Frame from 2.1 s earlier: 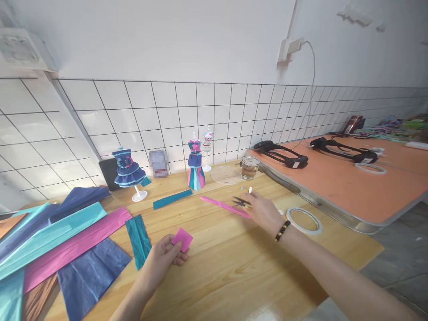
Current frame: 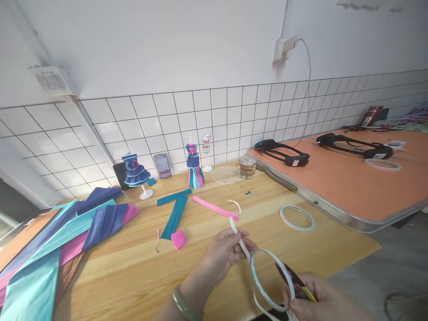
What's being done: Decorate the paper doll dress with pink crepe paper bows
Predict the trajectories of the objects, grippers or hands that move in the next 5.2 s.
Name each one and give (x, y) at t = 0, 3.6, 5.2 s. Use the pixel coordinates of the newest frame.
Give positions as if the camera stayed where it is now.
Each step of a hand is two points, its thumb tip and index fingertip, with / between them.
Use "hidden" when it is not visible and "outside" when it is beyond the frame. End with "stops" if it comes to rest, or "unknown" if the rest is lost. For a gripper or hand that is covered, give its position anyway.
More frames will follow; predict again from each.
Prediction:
yellow and black thread snips: hidden (165, 282) (197, 272)
white double-sided tape roll: (272, 280) outside hidden
left hand: (242, 234)/(247, 235) outside unknown

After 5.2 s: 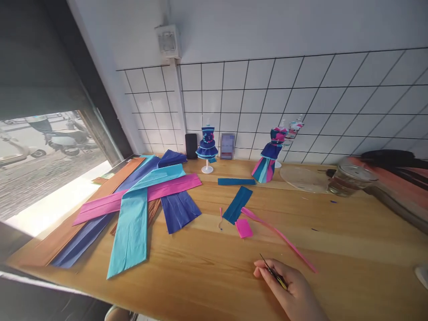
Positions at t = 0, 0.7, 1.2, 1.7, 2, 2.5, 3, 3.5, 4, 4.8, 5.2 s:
yellow and black thread snips: (276, 276) (274, 275) (262, 224) (249, 216) (246, 218) (255, 218) (261, 213) (259, 215) stops
small folded pink crepe paper piece: (243, 229) (243, 229) (243, 229) (243, 229) (241, 230) (245, 224) (246, 221) (243, 219) (243, 220) (241, 212) (245, 222)
right hand: (260, 268)/(258, 279) (259, 266)/(255, 275) (257, 225)/(254, 227) (246, 223)/(240, 214) (246, 225)/(240, 211) (249, 220)/(244, 209) (251, 215)/(248, 206) (249, 216)/(247, 204) (245, 220)/(244, 206) (247, 217)/(246, 205) (248, 216)/(248, 206)

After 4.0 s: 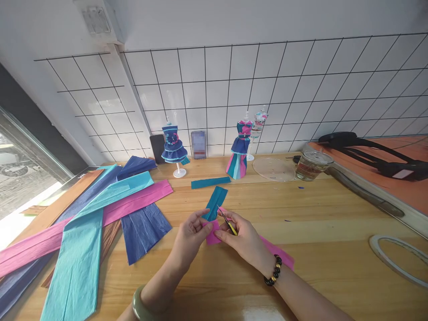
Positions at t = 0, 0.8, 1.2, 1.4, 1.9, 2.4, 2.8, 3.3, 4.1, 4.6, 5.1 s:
small folded pink crepe paper piece: (213, 234) (211, 223) (217, 234) (218, 236) (219, 237) (219, 237) (218, 230) (219, 233) (222, 239) (219, 233) (217, 229)
left hand: (215, 222)/(209, 211) (216, 225)/(207, 209) (221, 234)/(215, 215) (222, 235)/(216, 216) (223, 238)/(217, 216) (222, 237)/(217, 216) (221, 233)/(216, 216) (222, 236)/(219, 218) (228, 243)/(225, 222) (224, 237)/(222, 223) (221, 229)/(223, 226)
right hand: (217, 231)/(217, 213) (219, 227)/(218, 212) (220, 225)/(220, 212) (222, 223)/(221, 211) (222, 223)/(220, 212) (220, 224)/(220, 213) (221, 225)/(220, 211) (222, 223)/(220, 212) (221, 226)/(222, 210) (222, 221)/(223, 208) (221, 225)/(222, 211)

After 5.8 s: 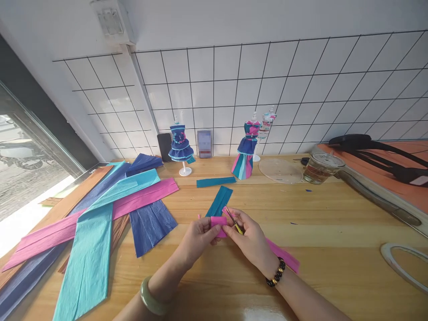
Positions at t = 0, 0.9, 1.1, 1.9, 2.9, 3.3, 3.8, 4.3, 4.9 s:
yellow and black thread snips: (235, 224) (238, 222) (240, 220) (234, 223) (235, 225) (223, 223) (222, 226) stops
small folded pink crepe paper piece: (219, 226) (220, 231) (220, 231) (210, 220) (218, 229) (210, 220) stops
left hand: (226, 226)/(229, 227) (227, 232)/(225, 237) (227, 233)/(225, 236) (217, 223)/(216, 216) (225, 232)/(226, 232) (214, 220)/(217, 223) (215, 221)/(218, 224) stops
right hand: (224, 225)/(225, 212) (227, 221)/(227, 213) (228, 219)/(227, 212) (225, 224)/(222, 218) (224, 226)/(224, 231) (228, 222)/(228, 243) (226, 225)/(224, 241) (226, 224)/(232, 243) (226, 224)/(224, 241)

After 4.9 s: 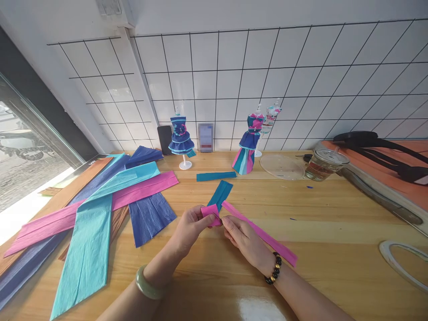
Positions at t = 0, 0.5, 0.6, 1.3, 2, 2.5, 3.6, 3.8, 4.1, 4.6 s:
yellow and black thread snips: (222, 221) (226, 220) (225, 212) (233, 217) (235, 217) (237, 216) (219, 219) (219, 220) (220, 220) (222, 221)
small folded pink crepe paper piece: (211, 214) (208, 211) (210, 212) (215, 222) (217, 225) (218, 222) (209, 211) (211, 212) stops
left hand: (218, 215)/(218, 218) (213, 212)/(213, 215) (216, 215)/(215, 215) (225, 227)/(223, 230) (227, 229)/(222, 232) (227, 230)/(225, 228) (216, 215)/(216, 217) (217, 216)/(216, 219) (218, 217)/(216, 221) (220, 218)/(218, 220)
right hand: (225, 217)/(223, 233) (229, 211)/(225, 229) (226, 214)/(226, 229) (223, 220)/(223, 228) (223, 219)/(225, 224) (226, 215)/(228, 224) (222, 218)/(220, 233) (223, 219)/(224, 236) (224, 217)/(227, 236) (225, 216)/(228, 234)

